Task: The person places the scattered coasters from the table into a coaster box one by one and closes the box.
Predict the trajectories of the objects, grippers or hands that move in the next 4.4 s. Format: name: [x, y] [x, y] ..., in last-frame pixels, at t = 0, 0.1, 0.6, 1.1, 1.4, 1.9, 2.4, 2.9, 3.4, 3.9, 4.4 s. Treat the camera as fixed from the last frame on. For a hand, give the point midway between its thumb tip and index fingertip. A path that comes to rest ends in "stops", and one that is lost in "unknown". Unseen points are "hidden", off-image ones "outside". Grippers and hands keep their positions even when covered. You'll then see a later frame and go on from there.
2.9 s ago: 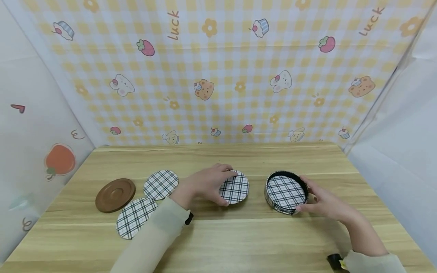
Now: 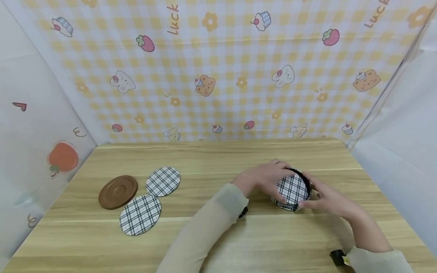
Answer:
left hand: [291, 188] [290, 188] [272, 180] [244, 175] [231, 178] [202, 180] [170, 185] [147, 197] [143, 207] [141, 216] [140, 219]

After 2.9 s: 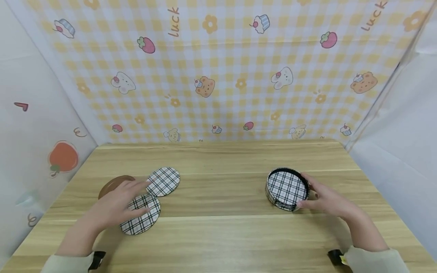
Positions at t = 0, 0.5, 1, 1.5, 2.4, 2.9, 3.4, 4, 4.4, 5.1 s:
black-and-white plaid coaster: [141, 215] [141, 215] [142, 215] [143, 215] [145, 213] [151, 210] [156, 208] [164, 206] [172, 203] [192, 200]
left hand: [147, 197] [143, 206] [141, 215] [139, 219] [141, 215] [147, 213] [153, 210] [164, 205] [172, 204] [194, 202]

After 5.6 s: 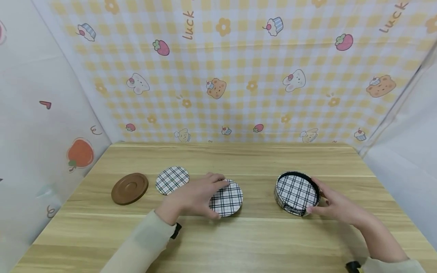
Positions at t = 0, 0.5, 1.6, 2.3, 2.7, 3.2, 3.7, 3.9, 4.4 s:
black-and-white plaid coaster: [226, 198] [242, 194] [282, 188] [298, 189] [300, 190] [301, 191] [298, 192] stops
left hand: [223, 200] [239, 196] [279, 191] [294, 192] [298, 192] [300, 193] [296, 191] [286, 186] [254, 172]

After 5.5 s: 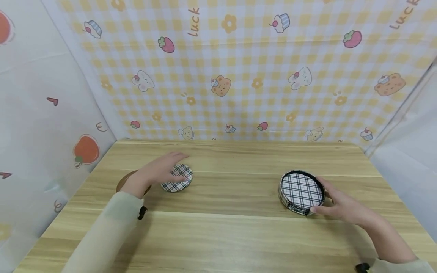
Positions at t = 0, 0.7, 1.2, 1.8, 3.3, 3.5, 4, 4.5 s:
black-and-white plaid coaster: [177, 177] [177, 177] [178, 177] [179, 178] [183, 182] [186, 182] [193, 183] [203, 184]
left hand: [185, 168] [177, 178] [178, 180] [178, 180] [182, 184] [184, 185] [191, 185] [201, 187]

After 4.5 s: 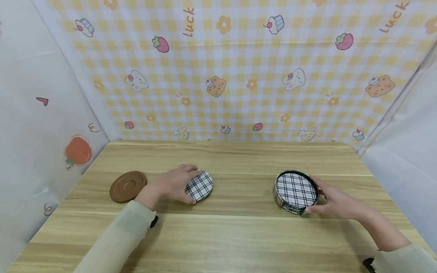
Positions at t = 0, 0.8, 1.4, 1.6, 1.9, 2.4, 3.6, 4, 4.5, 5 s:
black-and-white plaid coaster: [198, 185] [214, 185] [235, 184] [243, 184] [253, 186] [272, 186] [302, 187] [302, 189] stops
left hand: [197, 188] [213, 187] [234, 186] [241, 187] [252, 188] [270, 189] [301, 191] stops

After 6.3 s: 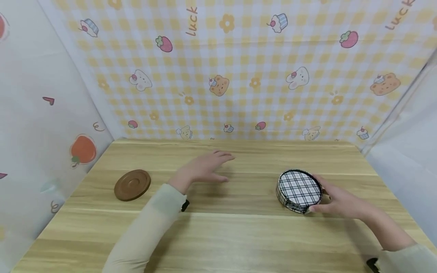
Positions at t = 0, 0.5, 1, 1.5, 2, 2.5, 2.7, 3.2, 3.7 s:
round brown wooden coaster: [132, 185] [132, 185] [132, 185] [132, 185] [135, 184] [136, 185] [136, 185] [140, 186] [147, 186]
left hand: [230, 169] [199, 166] [167, 169] [144, 179] [138, 183] [137, 185] [137, 186] [141, 186] [148, 187]

